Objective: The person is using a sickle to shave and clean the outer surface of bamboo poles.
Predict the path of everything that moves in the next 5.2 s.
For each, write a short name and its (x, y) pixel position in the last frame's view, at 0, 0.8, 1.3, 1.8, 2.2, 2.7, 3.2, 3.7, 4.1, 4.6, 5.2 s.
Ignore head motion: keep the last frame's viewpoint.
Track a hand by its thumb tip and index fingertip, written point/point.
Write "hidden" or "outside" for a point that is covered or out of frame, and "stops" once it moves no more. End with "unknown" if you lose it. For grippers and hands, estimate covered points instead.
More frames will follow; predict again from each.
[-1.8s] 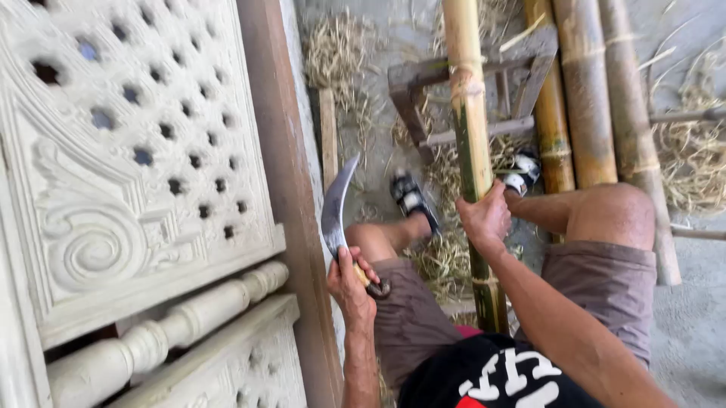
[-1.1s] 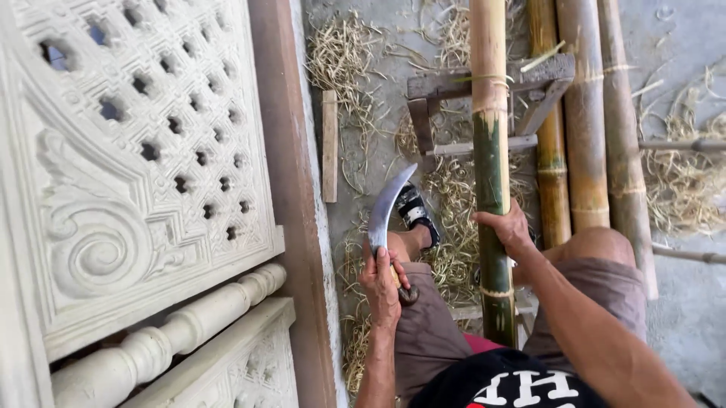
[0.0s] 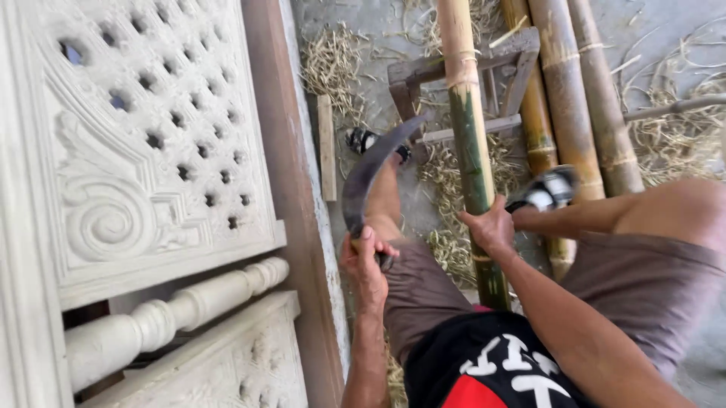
curved sickle with wooden handle: (357, 188) (459, 93) (452, 17) (456, 58) (462, 110) (457, 62) (474, 139) (479, 136) (477, 103) (504, 248) (494, 175)
partly shaved green bamboo pole: (468, 127) (459, 101) stops
left hand: (366, 233)/(371, 237) (432, 113)/(421, 135) (435, 36)/(423, 52) (438, 65)/(424, 79) (443, 121)/(430, 137) (439, 76)/(428, 87) (456, 150)/(440, 159) (459, 146)/(446, 160) (459, 115)/(446, 125) (486, 233)/(468, 239) (477, 181)/(460, 190)
right hand: (461, 215)/(493, 203) (580, 65)/(571, 71) (478, 17)/(483, 15) (484, 62)/(497, 66) (493, 111)/(505, 125) (486, 66)/(493, 68) (501, 145)/(513, 149) (500, 139)/(508, 146) (497, 107)/(504, 105) (522, 254)/(528, 255) (509, 177)/(516, 181)

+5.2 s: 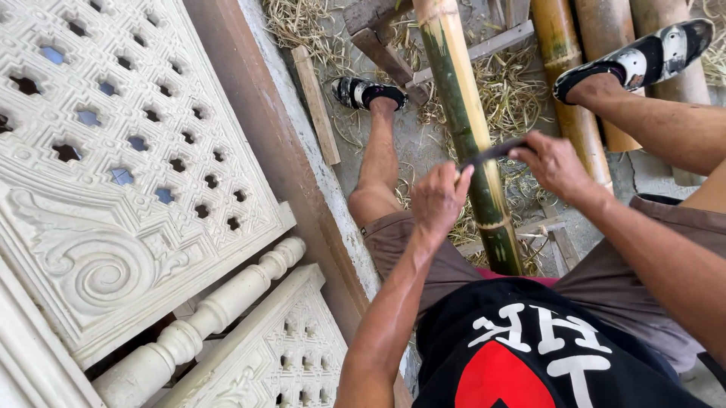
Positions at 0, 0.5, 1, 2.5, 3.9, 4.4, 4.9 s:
curved sickle with wooden handle: (493, 152) (480, 120) (479, 195) outside hidden (450, 51) (482, 212)
left hand: (471, 169)/(454, 180) (456, 138)/(441, 147) (461, 214)/(445, 224) outside/(400, 19) outside (429, 69)/(415, 84) (458, 216)/(439, 219)
right hand: (513, 149)/(522, 149) (505, 123)/(517, 125) (507, 190)/(520, 192) outside outside (478, 54)/(500, 49) (514, 221)/(527, 222)

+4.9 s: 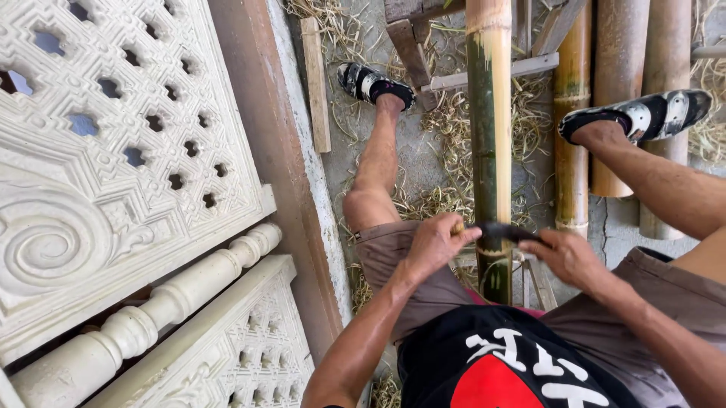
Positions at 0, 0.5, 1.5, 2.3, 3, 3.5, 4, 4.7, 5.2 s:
curved sickle with wooden handle: (499, 231) (499, 230) (498, 228) (483, 42) (490, 238) (490, 58) (503, 177) (502, 137) (504, 249)
left hand: (480, 233)/(458, 232) outside (478, 232)/(457, 232) (462, 60)/(443, 74) (469, 237)/(449, 235) (468, 82)/(449, 92) (484, 188)/(462, 191) (479, 151)/(457, 156) (488, 263)/(467, 263)

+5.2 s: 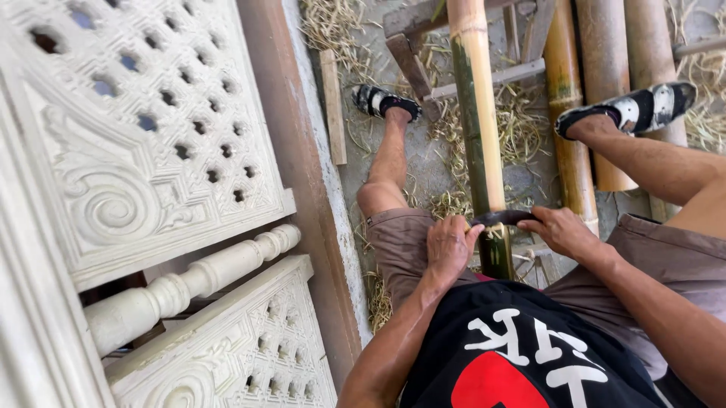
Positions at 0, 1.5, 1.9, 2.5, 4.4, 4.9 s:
curved sickle with wooden handle: (499, 218) (517, 218) (442, 214) (467, 137) (701, 202) (645, 185)
left hand: (482, 226)/(463, 228) (515, 301)/(501, 283) (496, 292)/(476, 285) (460, 213)/(450, 193) (610, 262)/(606, 243) (584, 252)/(582, 227)

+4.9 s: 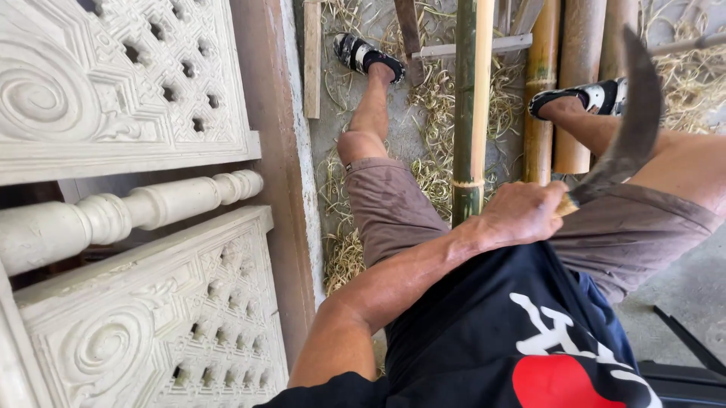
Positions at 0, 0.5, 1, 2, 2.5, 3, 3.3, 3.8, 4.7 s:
curved sickle with wooden handle: (626, 150) (516, 80) (549, 35) (416, 61) (469, 94) (538, 180) (483, 42) (549, 56) (681, 84)
dark blue cloth: hidden (660, 274) (400, 184) (406, 337) (461, 242) (497, 182) (512, 156) (561, 292) (682, 191)
left hand: (559, 216)/(560, 192) (488, 146)/(480, 137) (476, 80)/(477, 77) (452, 124)/(440, 121) (499, 164)/(492, 161) (517, 281)/(556, 265) (561, 131)/(545, 131) outside (682, 192)/(646, 188)

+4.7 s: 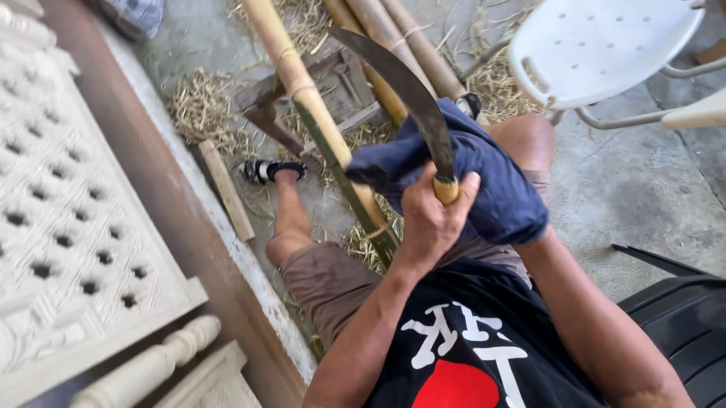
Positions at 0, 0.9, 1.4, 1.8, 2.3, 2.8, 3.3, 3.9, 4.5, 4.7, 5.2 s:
curved sickle with wooden handle: (424, 111) (290, 168) (260, 170) (257, 184) (251, 119) (275, 66) (254, 72) (294, 66) (312, 102) (326, 120) (359, 175)
partly shaved green bamboo pole: (315, 113) (315, 113) (315, 113) (315, 113) (306, 108) (309, 100) (309, 113) (285, 90) stops
left hand: (476, 177)/(457, 184) (351, 195)/(347, 190) (321, 193)/(314, 189) (288, 213)/(270, 208) (258, 160)/(272, 167) (287, 99)/(297, 117) (248, 107)/(264, 120) (284, 80)/(282, 101) (300, 111)/(293, 124) (315, 137)/(308, 152) (340, 178)/(330, 197)

